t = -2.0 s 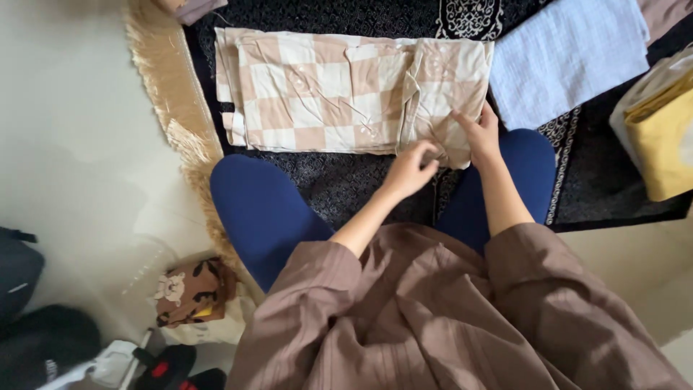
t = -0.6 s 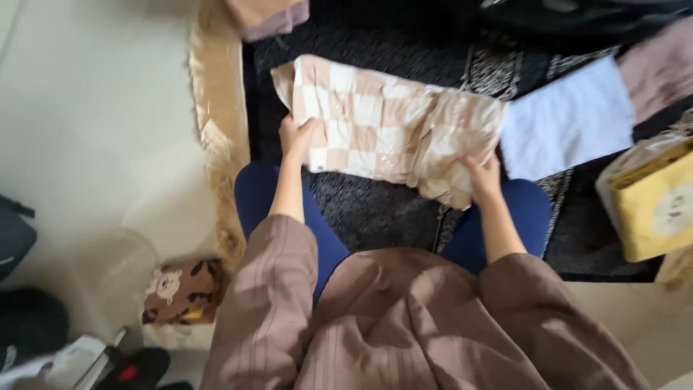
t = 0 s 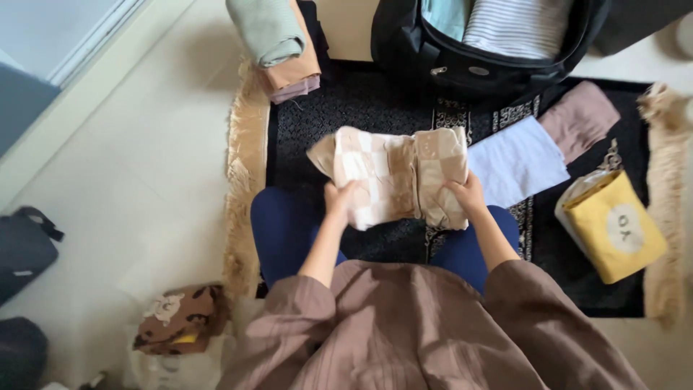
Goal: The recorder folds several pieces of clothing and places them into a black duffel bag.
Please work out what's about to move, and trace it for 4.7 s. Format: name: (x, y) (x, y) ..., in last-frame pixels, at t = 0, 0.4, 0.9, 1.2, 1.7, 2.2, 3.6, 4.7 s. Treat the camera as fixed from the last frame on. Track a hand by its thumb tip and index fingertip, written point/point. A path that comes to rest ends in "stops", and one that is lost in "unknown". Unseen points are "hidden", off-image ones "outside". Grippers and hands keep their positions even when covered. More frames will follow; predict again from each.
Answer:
beige and white checkered garment: (396, 177) (411, 173) (392, 169) (394, 163) (398, 174) (401, 185) (386, 166) (402, 179)
left hand: (357, 181)/(350, 178) (413, 204)/(407, 200) (413, 205)/(415, 207) (411, 202)/(416, 207) (405, 208)/(407, 210) (405, 216)/(406, 220) (383, 131)/(386, 128) (342, 182)/(330, 176)
right hand: (445, 181)/(449, 169) (434, 157)/(430, 139) (405, 127)/(396, 113) (406, 132)/(393, 113) (420, 165)/(418, 141) (412, 233)/(387, 258) (386, 204)/(385, 201) (455, 184)/(460, 156)

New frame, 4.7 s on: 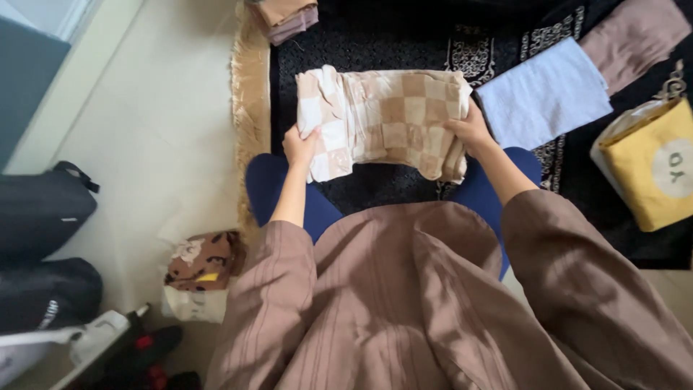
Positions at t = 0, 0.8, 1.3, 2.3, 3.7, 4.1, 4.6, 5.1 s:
beige and white checkered garment: (383, 121) (386, 129) (380, 129) (360, 131) (363, 102) stops
left hand: (319, 128)/(307, 123) (313, 136)/(293, 119) (326, 134)/(298, 110) (312, 149)/(288, 123) (366, 156)/(358, 139) (363, 155)/(353, 136) (368, 158)/(358, 137) (367, 159)/(359, 141)
right hand: (442, 123)/(449, 91) (447, 129)/(464, 104) (372, 159)/(376, 122) (379, 161)/(380, 124) (424, 148)/(429, 134) (427, 152)/(435, 133) (430, 154)/(437, 133) (425, 155)/(430, 136)

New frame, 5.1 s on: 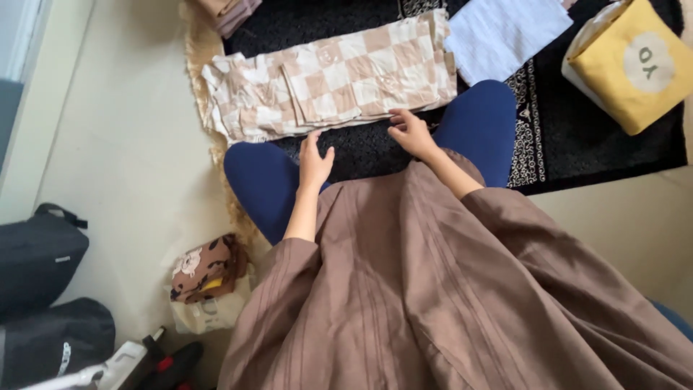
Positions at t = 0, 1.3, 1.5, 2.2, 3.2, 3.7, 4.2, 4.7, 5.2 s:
folded light blue cloth: (507, 30) (507, 30) (507, 30) (533, 44) (454, 106) (381, 181) (372, 180) stops
left hand: (332, 146)/(320, 130) (440, 82)/(439, 69) (486, 45)/(486, 36) (526, 25)/(514, 18) (431, 101)/(439, 100) (347, 194)/(360, 188) (341, 199)/(350, 191) (344, 202)/(348, 187) (340, 200)/(344, 181)
right hand: (390, 129)/(391, 109) (501, 67)/(506, 54) (542, 60)/(550, 55) (553, 52)/(561, 55) (536, 107)/(480, 100) (405, 180)/(400, 169) (396, 179)/(393, 162) (391, 188)/(389, 168) (388, 185)/(387, 163)

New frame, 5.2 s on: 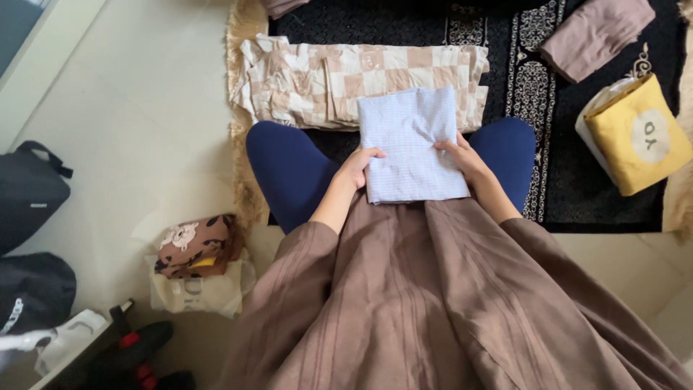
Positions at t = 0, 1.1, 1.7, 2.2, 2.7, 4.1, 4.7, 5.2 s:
folded light blue cloth: (412, 145) (400, 101) (398, 95) (417, 102) (419, 110) (391, 175) (392, 182) (395, 172)
left hand: (384, 154)/(387, 140) (372, 109)/(363, 96) (371, 105)/(362, 91) (388, 110)/(377, 91) (394, 129)/(369, 114) (361, 190)/(355, 182) (366, 182)/(353, 176) (365, 172)/(359, 159)
right hand: (437, 145)/(435, 127) (422, 100)/(429, 83) (422, 94)/(426, 78) (442, 104)/(446, 91) (442, 110)/(446, 91) (412, 179)/(413, 168) (412, 176)/(424, 169) (414, 160)/(415, 148)

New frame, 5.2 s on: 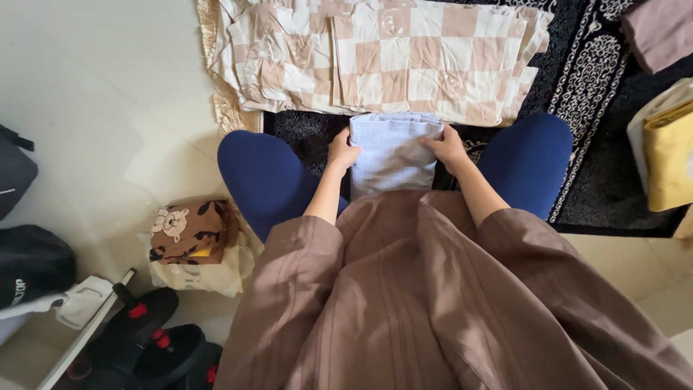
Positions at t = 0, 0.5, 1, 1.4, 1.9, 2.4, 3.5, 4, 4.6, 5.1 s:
beige and white checkered garment: (379, 56) (379, 56) (379, 56) (360, 30) (404, 27) (424, 28) (416, 30) (432, 29) (425, 33) (414, 35)
folded light blue cloth: (394, 154) (391, 152) (378, 143) stops
left hand: (360, 146)/(356, 126) (353, 143)/(351, 132) (314, 100)/(299, 107) (289, 68)/(286, 67) (348, 77)/(338, 54) (349, 102)/(356, 84) (364, 72)/(353, 35) (362, 83)/(352, 45) (347, 102)/(354, 71) (368, 98)/(370, 92)
right hand: (419, 141)/(423, 124) (419, 138)/(429, 116) (381, 105)/(382, 80) (320, 57)/(320, 29) (381, 11)/(345, 27) (373, 55)/(375, 37) (391, 62)/(399, 38) (368, 82)/(387, 42) (357, 83)/(375, 33) (370, 85)/(381, 53)

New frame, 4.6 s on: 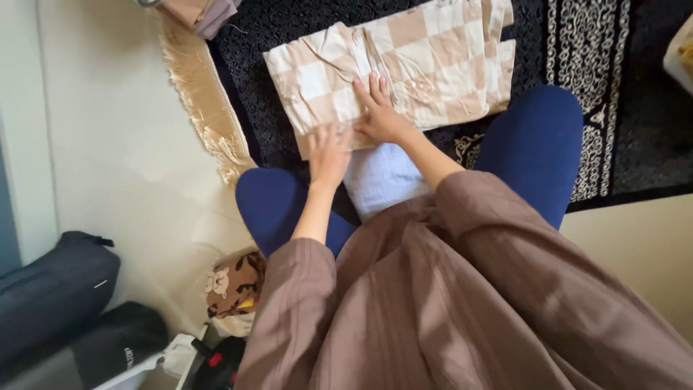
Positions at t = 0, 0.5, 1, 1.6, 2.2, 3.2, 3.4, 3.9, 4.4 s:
beige and white checkered garment: (390, 78) (384, 81) (383, 83) (386, 85) (435, 72) (375, 98) (377, 97) (373, 94) (382, 94)
left hand: (347, 151)/(344, 123) (368, 140)/(368, 133) (323, 123)/(294, 115) (321, 124)/(314, 112) (414, 116)/(400, 98) (309, 135)/(297, 129) (310, 133)/(300, 127) (307, 132)/(302, 126) (340, 136)/(299, 115)
right hand: (354, 128)/(356, 80) (364, 131)/(364, 99) (354, 118)/(365, 82) (352, 109)/(365, 76) (416, 91)/(403, 90) (354, 105)/(364, 104) (352, 106)/(365, 105) (344, 105)/(350, 102) (358, 100)/(368, 88)

